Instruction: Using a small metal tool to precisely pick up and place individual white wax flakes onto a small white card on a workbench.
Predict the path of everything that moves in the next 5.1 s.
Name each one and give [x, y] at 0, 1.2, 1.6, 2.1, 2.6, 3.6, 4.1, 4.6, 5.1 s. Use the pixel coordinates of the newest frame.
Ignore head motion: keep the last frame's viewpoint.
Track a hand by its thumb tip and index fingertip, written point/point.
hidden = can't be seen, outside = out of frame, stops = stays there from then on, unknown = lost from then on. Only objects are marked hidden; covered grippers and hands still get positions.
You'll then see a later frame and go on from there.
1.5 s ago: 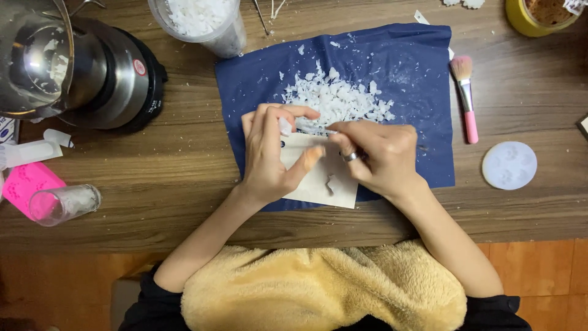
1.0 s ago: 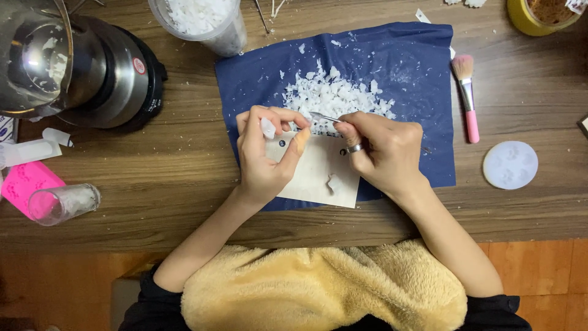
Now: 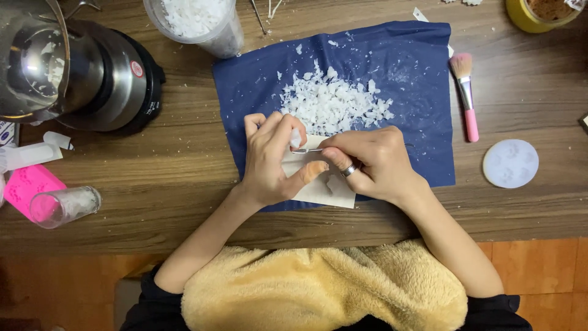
thin metal carving tool: [317, 150] [313, 158] [313, 157] [315, 157] [317, 147] [328, 117] [314, 149] stops
small white wax chunk: [295, 139] [296, 147] [293, 148] [291, 150] [290, 147] [278, 121] [291, 135] [296, 144] [296, 146]
left hand: [329, 168]/[298, 149] [328, 165]/[300, 154] [324, 164]/[297, 157] [322, 164]/[294, 159] [320, 150]/[291, 162] [308, 135]/[288, 133] [326, 156]/[296, 148] [327, 160]/[296, 155] [323, 156]/[299, 153]
right hand: [325, 146]/[321, 155] [320, 156]/[319, 165] [320, 157]/[321, 156] [315, 156]/[318, 163] [321, 151]/[319, 154] [335, 120]/[334, 120] [318, 149]/[316, 152] [319, 157]/[319, 156] [319, 152]/[320, 155]

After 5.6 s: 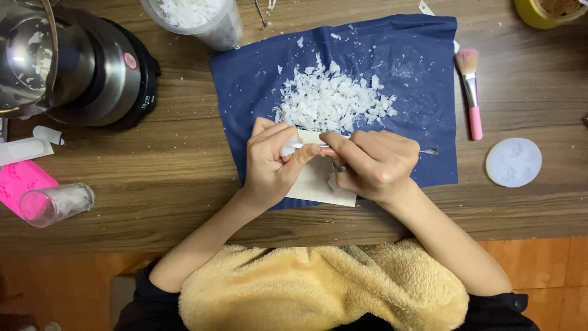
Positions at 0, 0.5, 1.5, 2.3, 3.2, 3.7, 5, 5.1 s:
thin metal carving tool: [322, 146] [316, 139] [331, 114] [317, 149] [319, 142] [338, 114] [330, 121] [326, 131]
small white wax chunk: [289, 145] [286, 139] [267, 128] [296, 140] [288, 143] [267, 136] [258, 111] [267, 114]
left hand: [321, 145]/[289, 162] [320, 145]/[285, 158] [310, 140]/[282, 140] [330, 154]/[298, 151] [317, 141]/[291, 168] [313, 147]/[280, 151] [301, 125]/[270, 127] [303, 133]/[277, 132]
right hand: [333, 147]/[331, 142] [323, 144]/[320, 137] [341, 118]/[339, 119] [324, 147]/[322, 155] [334, 142]/[326, 142] [352, 118]/[347, 118] [340, 124]/[341, 127] [335, 131]/[335, 133]

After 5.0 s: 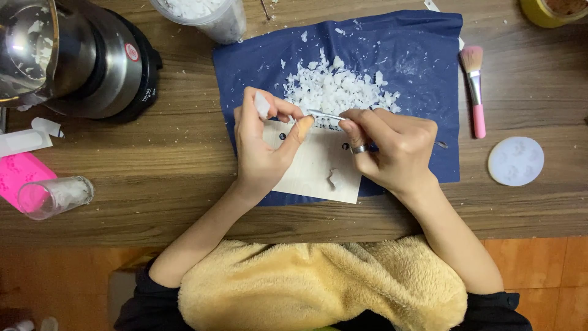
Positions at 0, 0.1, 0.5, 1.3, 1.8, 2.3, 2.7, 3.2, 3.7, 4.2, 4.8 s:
thin metal carving tool: [334, 117] [331, 127] [322, 142] [322, 137] [326, 136] [330, 134] [321, 145] [322, 151] [320, 148] [322, 136] [333, 121]
small white wax chunk: [262, 105] [271, 108] [297, 133] [297, 131] [293, 132] [298, 140] [299, 132] [300, 138] [305, 143] [296, 134] [293, 119]
left hand: [305, 120]/[274, 121] [307, 128]/[281, 126] [333, 151]/[297, 142] [329, 138]/[300, 142] [320, 131]/[290, 150] [321, 151]/[306, 164] [337, 185]/[299, 144] [335, 156]/[298, 144] [334, 153]/[305, 146] [326, 135]/[302, 141] [311, 132]/[306, 134]
right hand: [345, 120]/[346, 123] [339, 127]/[340, 129] [333, 142]/[333, 146] [338, 140]/[335, 141] [345, 139]/[336, 137] [331, 137]/[329, 136] [328, 144]/[330, 147] [330, 151]/[330, 151] [331, 148]/[332, 151] [330, 137]/[327, 139] [341, 124]/[339, 125]

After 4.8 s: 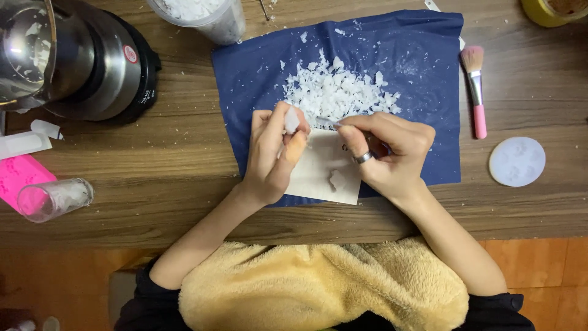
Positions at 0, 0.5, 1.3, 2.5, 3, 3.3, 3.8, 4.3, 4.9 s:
thin metal carving tool: [332, 122] [345, 128] [355, 108] [326, 139] [322, 144] [319, 149] [319, 151] [327, 150] [321, 150]
small white wax chunk: [291, 120] [321, 121] [308, 121] [308, 127] [308, 136] [307, 139] [303, 140] [310, 139] [310, 141]
left hand: [310, 133]/[304, 135] [328, 143]/[328, 112] [297, 120]/[311, 141] [297, 132]/[322, 143] [328, 153]/[316, 137] [335, 156]/[309, 143] [333, 156]/[300, 149] [329, 158]/[318, 132] [330, 166]/[312, 139]
right hand: [339, 125]/[337, 126] [330, 129]/[329, 121] [347, 113]/[350, 97] [329, 138]/[333, 152] [330, 142]/[328, 149] [324, 144]/[320, 155] [323, 150]/[322, 157] [331, 147]/[333, 163] [327, 148]/[328, 162]

